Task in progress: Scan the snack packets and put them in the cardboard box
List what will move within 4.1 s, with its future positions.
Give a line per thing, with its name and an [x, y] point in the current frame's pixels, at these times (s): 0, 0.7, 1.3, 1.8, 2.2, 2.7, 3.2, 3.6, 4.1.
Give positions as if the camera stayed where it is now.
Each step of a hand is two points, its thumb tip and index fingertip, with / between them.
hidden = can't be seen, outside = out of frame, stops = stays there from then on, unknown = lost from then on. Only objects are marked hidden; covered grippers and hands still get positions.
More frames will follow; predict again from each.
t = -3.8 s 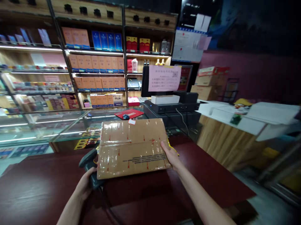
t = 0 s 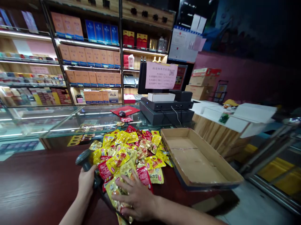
handheld barcode scanner: [87, 162] [83, 165] hidden hidden [95, 166] [161, 184] [144, 190] [130, 195] [145, 177]
red snack packet: [144, 178] [132, 156] [161, 171] stops
right hand: [124, 218]/[114, 200] [117, 187]/[113, 175] [117, 129]/[115, 116] [128, 122]/[126, 122] [143, 168]/[136, 158] [149, 197]/[150, 179] [161, 133]/[157, 123] [156, 121]/[146, 111] [145, 205]/[147, 173]

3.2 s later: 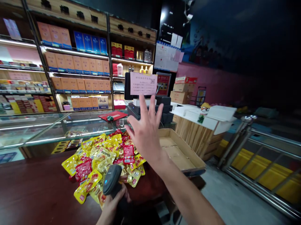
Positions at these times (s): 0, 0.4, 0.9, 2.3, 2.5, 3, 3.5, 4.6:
handheld barcode scanner: [123, 179] [112, 186] [125, 169] [128, 173] [127, 166] [124, 148] [126, 153] [125, 143]
red snack packet: [129, 154] [129, 154] [129, 154] [123, 148] [123, 143] [119, 129] hidden [122, 127]
right hand: [129, 127]/[126, 121] [117, 118]/[111, 111] [124, 191]/[126, 165] [122, 179]/[123, 174] [120, 171]/[123, 166] [118, 151]/[119, 151] [121, 157]/[121, 157] [121, 146]/[121, 145]

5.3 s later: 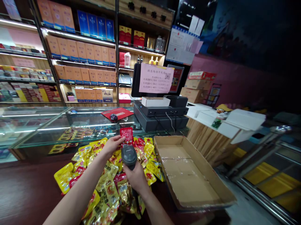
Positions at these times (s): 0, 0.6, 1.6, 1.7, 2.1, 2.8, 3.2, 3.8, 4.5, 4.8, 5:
handheld barcode scanner: [130, 159] [168, 159] [168, 174] [157, 179] [146, 196] [147, 173] [147, 148] [138, 159] [138, 166] stops
red snack packet: [135, 143] [143, 152] [175, 164] stops
gold foil snack packet: [126, 196] [126, 196] [126, 196] [126, 196] [126, 196] [129, 163] [131, 139] [128, 150] [130, 150] stops
right hand: [125, 164]/[126, 160] [160, 154]/[159, 151] [162, 170]/[158, 165] [151, 175]/[148, 170] [138, 197]/[138, 193] [140, 167]/[140, 164] [139, 144]/[140, 141] [129, 157]/[132, 158] [129, 167]/[131, 167] [129, 166]/[132, 169] [131, 165]/[132, 165]

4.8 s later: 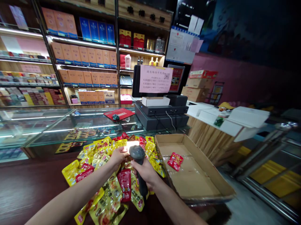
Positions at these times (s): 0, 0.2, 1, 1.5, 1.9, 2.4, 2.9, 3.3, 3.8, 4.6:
handheld barcode scanner: [139, 161] [140, 160] [176, 159] [230, 178] [191, 165] [134, 168] [123, 178] [125, 173] [142, 157] [148, 157]
gold foil snack packet: [132, 147] [132, 147] [156, 153] [196, 169] stops
pale yellow snack packet: [112, 189] [112, 189] [112, 189] [112, 189] [112, 189] [112, 189] [112, 189] [113, 173] [132, 153] [140, 145]
left hand: [134, 153]/[132, 150] [134, 152]/[131, 150] [148, 138]/[159, 147] unknown
right hand: [131, 162]/[133, 164] [132, 160]/[133, 161] [168, 153]/[167, 151] [218, 167]/[217, 167] [182, 158]/[180, 156] [127, 166]/[127, 163] [114, 178]/[116, 176] [116, 171]/[115, 168] [135, 153]/[135, 151] [140, 156]/[143, 157]

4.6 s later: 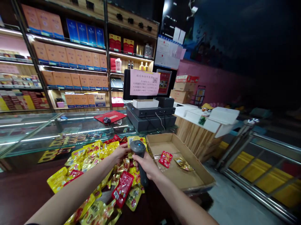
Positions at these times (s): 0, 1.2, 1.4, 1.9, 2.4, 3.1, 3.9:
handheld barcode scanner: [140, 156] [140, 156] [148, 154] [191, 163] [184, 164] [142, 184] [136, 161]
pale yellow snack packet: [132, 146] [133, 147] [137, 151] [170, 161] [176, 167] [185, 176] [185, 176]
red snack packet: [123, 189] [123, 189] [123, 189] [123, 189] [123, 189] [123, 189] [123, 162]
left hand: [135, 149]/[134, 145] [134, 151]/[133, 147] [138, 151]/[138, 148] [164, 143]/[174, 155] [154, 142]/[160, 152] [109, 170]/[117, 176] [121, 159]/[120, 159]
right hand: [132, 156]/[135, 156] [133, 156]/[134, 154] [141, 152]/[141, 149] [183, 158]/[181, 157] [178, 160]/[177, 158] [134, 183]/[136, 180] [128, 160]/[130, 157]

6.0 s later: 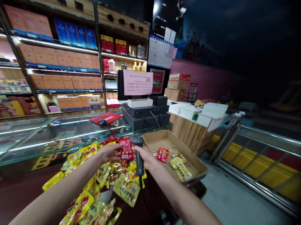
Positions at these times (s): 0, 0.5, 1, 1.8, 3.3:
handheld barcode scanner: [138, 151] [171, 138] [154, 153] [109, 163] [133, 162]
red snack packet: [126, 149] [144, 149] [162, 150] stops
pale yellow snack packet: hidden hidden hidden [94, 169] [120, 142]
right hand: [132, 148]/[133, 147] [165, 133]/[168, 134] [147, 150]/[148, 151] [101, 165]/[101, 163] [126, 163]/[128, 164]

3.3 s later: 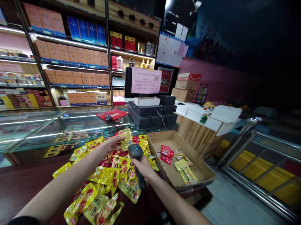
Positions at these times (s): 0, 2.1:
handheld barcode scanner: [137, 160] [196, 159]
pale yellow snack packet: [126, 139] [176, 165]
left hand: [126, 137]/[125, 136] [160, 135]/[164, 147]
right hand: [131, 160]/[133, 162] [188, 157]/[188, 155]

